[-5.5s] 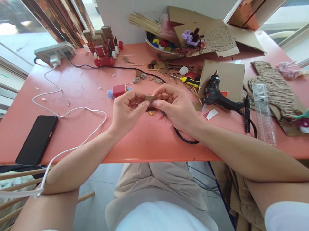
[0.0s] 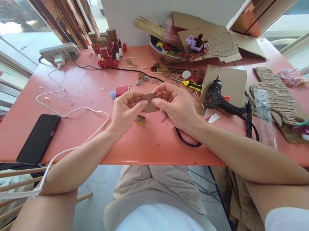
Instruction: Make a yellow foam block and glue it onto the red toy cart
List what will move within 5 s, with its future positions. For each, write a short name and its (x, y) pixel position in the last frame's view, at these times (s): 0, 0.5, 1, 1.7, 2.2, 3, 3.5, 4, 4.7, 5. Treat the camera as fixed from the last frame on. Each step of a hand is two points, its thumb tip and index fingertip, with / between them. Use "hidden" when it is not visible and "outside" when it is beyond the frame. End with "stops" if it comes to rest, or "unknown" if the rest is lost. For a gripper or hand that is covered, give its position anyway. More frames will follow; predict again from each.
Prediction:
small yellow and brown card piece: (150, 103) (150, 103) (150, 104) (151, 105) (153, 107) (149, 109) (149, 106) (151, 109) (146, 103) (151, 102)
left hand: (148, 101)/(143, 100) (149, 102)/(145, 100) (147, 101)/(141, 101) (150, 104)/(142, 103) (160, 100)/(154, 110) (161, 106)/(146, 112) (160, 103)/(147, 110) (159, 103)/(146, 114) (167, 113)/(148, 109) (171, 115)/(151, 108)
right hand: (151, 102)/(153, 98) (151, 102)/(154, 97) (149, 103)/(153, 97) (153, 101)/(155, 99) (154, 104)/(153, 104) (147, 106)/(154, 111) (151, 103)/(157, 111) (152, 110)/(163, 125) (145, 99)/(161, 115) (152, 104)/(161, 118)

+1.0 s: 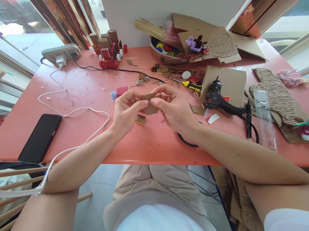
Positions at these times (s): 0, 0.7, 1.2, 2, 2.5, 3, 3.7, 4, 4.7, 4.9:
left hand: (148, 101)/(141, 101) (151, 104)/(142, 103) (160, 99)/(155, 110) (161, 106)/(146, 112) (160, 103)/(147, 110) (160, 102)/(146, 114) (168, 112)/(148, 109) (172, 114)/(152, 107) (166, 109)/(148, 107) (166, 110)/(149, 109)
right hand: (149, 102)/(153, 97) (153, 101)/(155, 99) (155, 104)/(153, 104) (147, 106)/(154, 111) (151, 103)/(157, 111) (153, 110)/(163, 124) (146, 99)/(161, 115) (153, 104)/(161, 117) (152, 106)/(160, 117) (151, 106)/(160, 118)

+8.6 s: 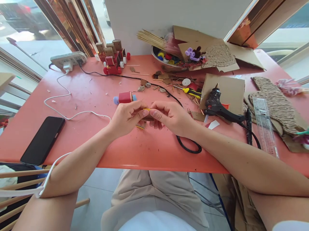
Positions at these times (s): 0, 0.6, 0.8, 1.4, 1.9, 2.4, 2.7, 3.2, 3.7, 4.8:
small yellow and brown card piece: (141, 126) (141, 126) (141, 126) (141, 126) (141, 126) (141, 126) (141, 126) (149, 114) (145, 110) (148, 107)
small yellow and brown card piece: (148, 114) (149, 116) (151, 119) (150, 116) (152, 109) (151, 111) (155, 104) (153, 106) (151, 104) (152, 101)
left hand: (160, 111)/(146, 116) (164, 111)/(144, 120) (164, 111)/(145, 121) (159, 107)/(147, 115) (159, 112)/(148, 106) (156, 115)/(145, 108) (151, 125)/(149, 110) (149, 121)/(145, 112) (156, 117)/(148, 104) (160, 115)/(145, 100)
right hand: (142, 111)/(150, 119) (146, 115)/(151, 125) (150, 117)/(159, 129) (149, 112)/(161, 125) (146, 112)/(145, 101) (147, 120)/(143, 107) (154, 111)/(147, 99) (147, 118)/(151, 102) (145, 112)/(147, 106) (147, 107)/(147, 102)

